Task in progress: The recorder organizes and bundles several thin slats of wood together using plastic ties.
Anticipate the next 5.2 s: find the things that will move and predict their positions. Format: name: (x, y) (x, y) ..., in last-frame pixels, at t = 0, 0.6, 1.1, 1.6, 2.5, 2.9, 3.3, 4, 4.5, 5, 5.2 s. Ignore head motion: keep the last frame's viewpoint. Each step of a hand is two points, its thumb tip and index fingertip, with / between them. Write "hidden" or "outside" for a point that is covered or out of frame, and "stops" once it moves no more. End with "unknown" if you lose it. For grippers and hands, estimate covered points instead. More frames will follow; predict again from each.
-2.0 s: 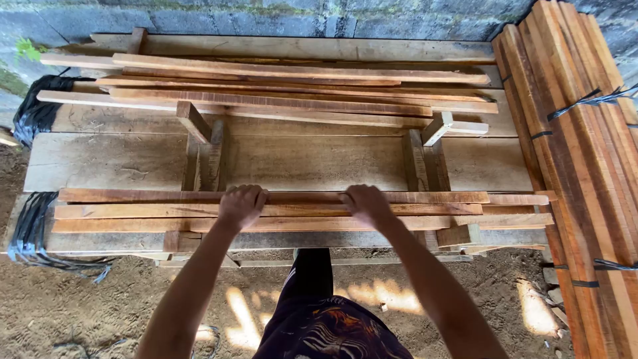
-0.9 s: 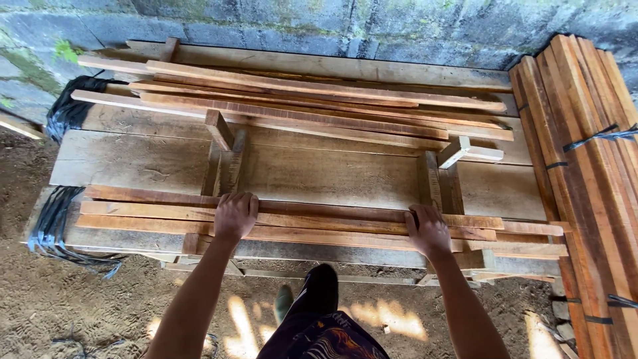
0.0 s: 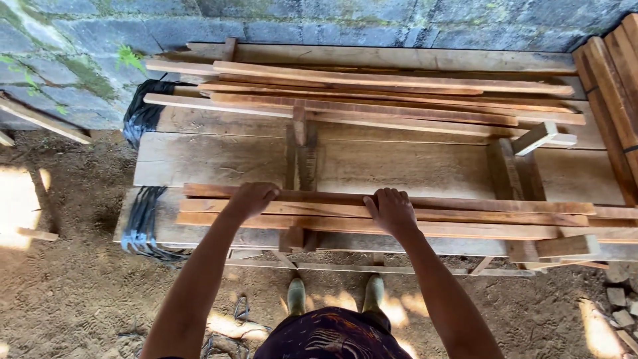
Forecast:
bundle of thin wooden slats: (391, 213) (388, 214) (381, 214) (380, 220) stops
left hand: (278, 192)/(277, 191) (242, 189)/(242, 193) (239, 187)/(240, 190) (236, 179)/(234, 192) (237, 178)/(235, 192) (234, 177)/(233, 191) (233, 176)/(233, 190) (234, 178)/(234, 189) (235, 179)/(236, 189) (235, 187)/(237, 189) (236, 190)/(238, 190)
right hand: (366, 201)/(380, 200) (341, 201)/(356, 201) (342, 199)/(352, 200) (347, 196)/(357, 202) (347, 194)/(358, 200) (348, 193)/(360, 202) (347, 193)/(359, 201) (347, 194)/(358, 201) (352, 192)/(358, 194) (353, 192)/(361, 193) (349, 194)/(363, 194)

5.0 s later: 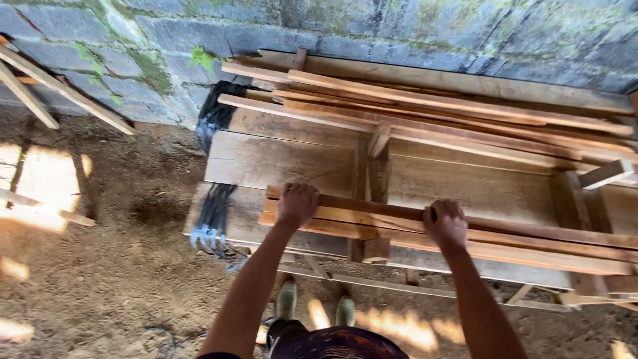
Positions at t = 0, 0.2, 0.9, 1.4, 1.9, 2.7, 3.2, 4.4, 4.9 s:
left hand: (316, 193)/(315, 195) (318, 196)/(317, 196) (244, 188)/(254, 173) (267, 206)/(274, 191) (268, 195)/(275, 180) (302, 202)/(298, 200) (313, 235)/(310, 197) (331, 195)/(320, 196) (337, 196)/(326, 206)
right hand: (426, 209)/(434, 210) (419, 210)/(430, 211) (325, 209)/(338, 201) (320, 217)/(335, 200) (314, 224)/(321, 207) (308, 227)/(326, 201) (326, 245)/(326, 198) (416, 210)/(420, 219) (415, 205)/(423, 217)

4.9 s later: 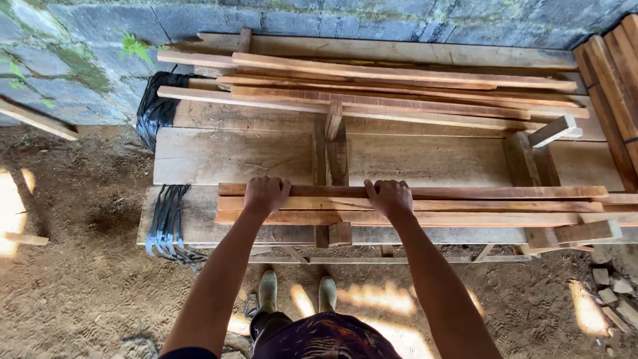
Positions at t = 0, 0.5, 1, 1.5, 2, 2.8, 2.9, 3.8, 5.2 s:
bundle of thin wooden slats: (414, 205) (415, 207) (417, 206) (418, 206) (421, 205) (417, 206) (418, 206) (416, 206) (429, 205)
black plastic tie strip: hidden hidden hidden hidden hidden hidden hidden (173, 219) (294, 152)
left hand: (286, 185)/(277, 196) (287, 186)/(279, 197) (293, 189)/(290, 182) (291, 187)/(291, 180) (288, 186)/(291, 181) (193, 191)/(198, 186) (177, 203)/(180, 202) (175, 203)/(175, 208) (291, 165)/(292, 149)
right hand: (365, 185)/(376, 196) (366, 186)/(374, 198) (366, 190)/(371, 189) (328, 193)/(343, 186) (289, 194)/(297, 187) (289, 195)/(296, 189) (288, 195)/(296, 188) (287, 194)/(295, 186) (288, 187)/(286, 178)

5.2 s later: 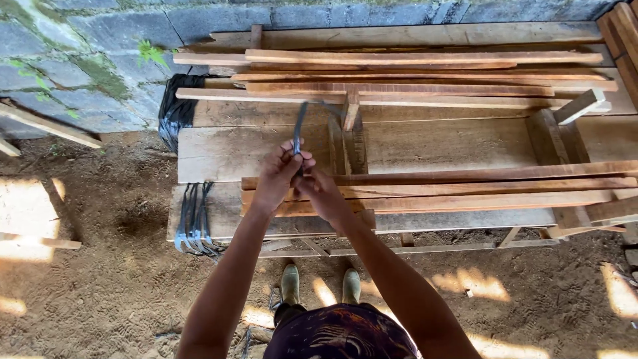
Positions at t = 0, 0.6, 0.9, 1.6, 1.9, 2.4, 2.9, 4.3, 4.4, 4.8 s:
black plastic tie strip: (298, 145) (376, 165) (396, 165) (412, 173) (420, 166) (443, 170) (453, 176) (414, 179) (410, 181) (398, 179)
left hand: (296, 157)/(297, 142) (308, 149)/(315, 147) (306, 155)/(311, 156) (344, 161)/(350, 163) (341, 155)/(346, 159) (409, 159)/(406, 153) (421, 182)/(410, 176) (409, 219)/(403, 221) (411, 215)/(401, 220) (399, 225)/(397, 224)
right hand: (295, 180)/(292, 171) (397, 173)/(399, 176) (422, 175)/(421, 170) (397, 172)/(394, 174) (416, 168)/(413, 168) (427, 166)/(430, 170) (427, 168)/(428, 174) (409, 174)/(397, 181) (410, 174)/(398, 182) (405, 175)/(396, 177)

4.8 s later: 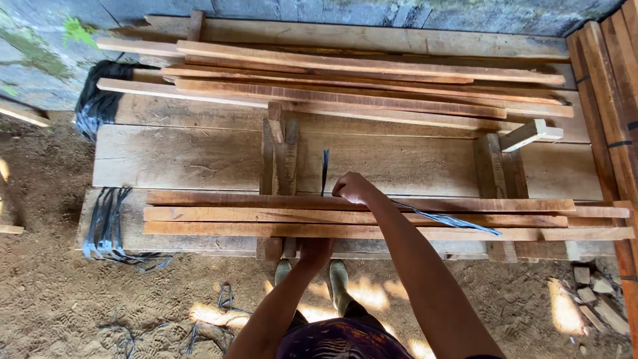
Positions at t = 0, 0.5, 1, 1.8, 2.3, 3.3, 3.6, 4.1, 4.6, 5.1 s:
black plastic tie strip: (334, 197) (332, 195) (334, 217) (326, 235) (336, 231) (323, 212) (322, 209) (322, 207) (318, 206) (317, 215)
left hand: (332, 246)/(329, 245) (327, 252)/(326, 250) (318, 250)/(329, 246) (323, 243)/(329, 239) (329, 231)/(331, 224) (326, 197)/(329, 201) (326, 191)/(331, 198) (326, 190)/(323, 192) (322, 192)/(321, 198) (313, 192)/(319, 203)
right hand: (339, 194)/(332, 196) (329, 188)/(327, 184) (346, 200)/(338, 201) (334, 205)/(328, 205) (342, 191)/(332, 190) (350, 176)/(335, 169) (342, 177)/(337, 170) (331, 190)/(327, 185) (331, 175)/(330, 178) (335, 201)/(327, 196)

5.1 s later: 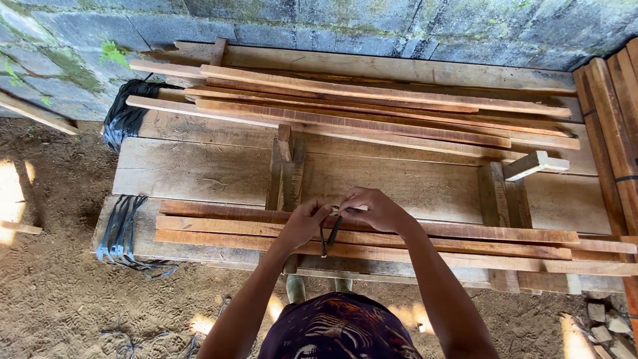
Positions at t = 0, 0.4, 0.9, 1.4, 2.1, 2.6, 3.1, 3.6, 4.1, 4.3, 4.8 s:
bundle of thin wooden slats: (366, 237) (366, 237) (366, 237) (366, 237) (371, 230) (372, 227) (370, 228) (375, 228) (381, 228) (379, 228) (374, 232)
black plastic tie strip: (328, 227) (329, 223) (330, 216) (331, 216) (331, 217) (333, 218) (334, 222) (333, 218) (338, 215) (336, 215) (332, 217)
left hand: (325, 205)/(330, 216) (328, 197)/(334, 213) (299, 198)/(297, 209) (309, 186)/(320, 190) (303, 200)/(313, 207) (320, 205)/(329, 216) (326, 219)/(330, 230) (319, 240)/(323, 224) (333, 209)/(335, 209) (319, 196)/(331, 206) (311, 198)/(325, 214)
right hand: (345, 215)/(339, 209) (344, 213)/(333, 207) (357, 204)/(353, 199) (344, 174)/(339, 178) (343, 173)/(337, 178) (326, 174)/(334, 183) (327, 174)/(330, 186) (324, 185)/(327, 189) (344, 175)/(338, 187) (344, 178)/(338, 187) (336, 174)/(339, 184)

